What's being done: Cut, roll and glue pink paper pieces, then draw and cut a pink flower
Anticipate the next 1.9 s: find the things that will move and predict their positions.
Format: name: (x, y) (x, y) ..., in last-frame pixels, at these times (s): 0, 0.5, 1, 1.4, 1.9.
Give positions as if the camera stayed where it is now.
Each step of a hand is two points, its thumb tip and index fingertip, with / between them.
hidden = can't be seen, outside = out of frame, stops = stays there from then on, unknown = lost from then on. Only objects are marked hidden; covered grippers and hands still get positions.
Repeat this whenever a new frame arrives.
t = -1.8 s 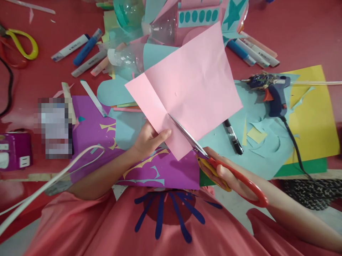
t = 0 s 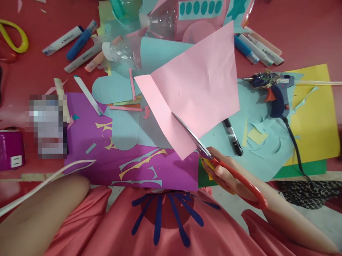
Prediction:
large pink paper sheet: (195, 89) (202, 86) (204, 85) (193, 92) (194, 96)
right hand: (211, 166)/(207, 169) (214, 166)/(210, 167) (215, 168)/(205, 165) (220, 174)/(212, 175) unknown

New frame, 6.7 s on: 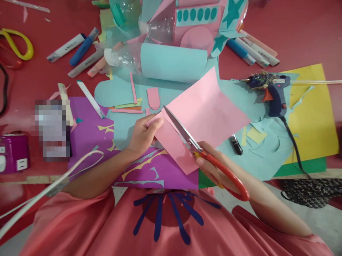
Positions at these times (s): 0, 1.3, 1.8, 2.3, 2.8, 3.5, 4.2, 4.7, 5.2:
large pink paper sheet: (206, 114) (214, 101) stops
scissors with red and yellow handles: (199, 151) (200, 137) (200, 137) (199, 139) (215, 133) (214, 142) stops
long pink paper strip: (174, 146) (169, 113) (169, 122) (183, 140) (191, 136) (174, 127) (173, 126) (176, 125) (180, 127)
black marker: (235, 143) (251, 126) stops
left hand: (164, 121)/(154, 133) (144, 99)/(151, 110) (151, 104)/(141, 121) (172, 126)/(171, 127) (173, 126)/(174, 123) (173, 105)/(164, 103) (165, 106)/(174, 107) (164, 108)/(168, 98) (171, 108)/(168, 108)
right hand: (194, 156)/(195, 158) (250, 130)/(258, 129) (190, 127)/(189, 122) (186, 150)/(193, 124) (212, 143)/(215, 126) (170, 116)/(178, 117) (177, 104)/(177, 106) (172, 116)/(172, 108) (172, 115)/(178, 123)

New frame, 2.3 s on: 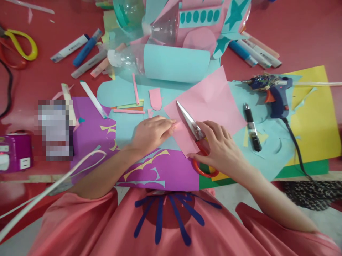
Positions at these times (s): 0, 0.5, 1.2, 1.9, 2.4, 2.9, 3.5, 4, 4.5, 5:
scissors with red and yellow handles: (201, 139) (217, 134) (216, 143) stops
long pink paper strip: (184, 140) (192, 137) (176, 127) (175, 126) (178, 126) (182, 128) (183, 131) (174, 131) stops
left hand: (174, 127)/(173, 128) (175, 126)/(176, 124) (175, 106)/(166, 103) (167, 106)/(176, 108) (167, 109)/(170, 98) (174, 109)/(171, 108) (174, 109)/(170, 110) (174, 107)/(168, 107) (176, 109)/(172, 112) (176, 109)/(170, 112)
right hand: (187, 150)/(195, 124) (213, 144)/(217, 127) (172, 117)/(180, 118) (180, 105)/(179, 107) (175, 117)/(174, 109) (174, 116)/(180, 123) (172, 121)/(179, 124) (170, 123)/(180, 126) (173, 114)/(185, 121) (172, 114)/(185, 123)

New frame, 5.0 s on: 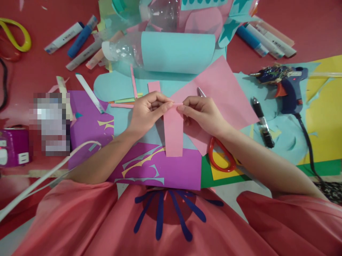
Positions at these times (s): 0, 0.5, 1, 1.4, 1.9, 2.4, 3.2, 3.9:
long pink paper strip: (174, 129) (174, 129) (175, 130) (174, 131) (174, 131) (175, 132) (177, 134) (174, 138)
left hand: (176, 103)/(170, 106) (179, 103)/(170, 108) (179, 105)/(171, 110) (180, 107)/(172, 110) (178, 105)/(171, 110) (178, 104)/(174, 107) (173, 111)/(174, 107) (173, 115)/(176, 102)
right hand: (172, 108)/(185, 118) (177, 99)/(180, 111) (175, 108)/(181, 113) (176, 108)/(182, 116) (176, 105)/(183, 114) (174, 110)/(181, 114) (177, 113)/(178, 116) (180, 115)/(182, 118)

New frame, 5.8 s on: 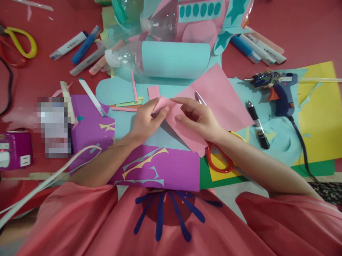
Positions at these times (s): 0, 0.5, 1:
long pink paper strip: (182, 128) (184, 103) (194, 88)
left hand: (172, 107)/(168, 110) (166, 103)/(155, 115) (171, 112)/(159, 111)
right hand: (176, 118)/(169, 103) (208, 99)/(197, 93) (227, 144)/(226, 133)

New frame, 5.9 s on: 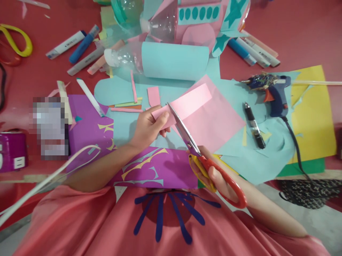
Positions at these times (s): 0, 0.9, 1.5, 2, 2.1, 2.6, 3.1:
small folded pink paper piece: (163, 117) (152, 100) (160, 101) stops
left hand: (174, 112)/(167, 124) (154, 96)/(152, 100) (181, 133)/(189, 117) (179, 127)/(182, 120) (179, 125)/(181, 118) (174, 118)/(179, 116) (173, 116)/(178, 107)

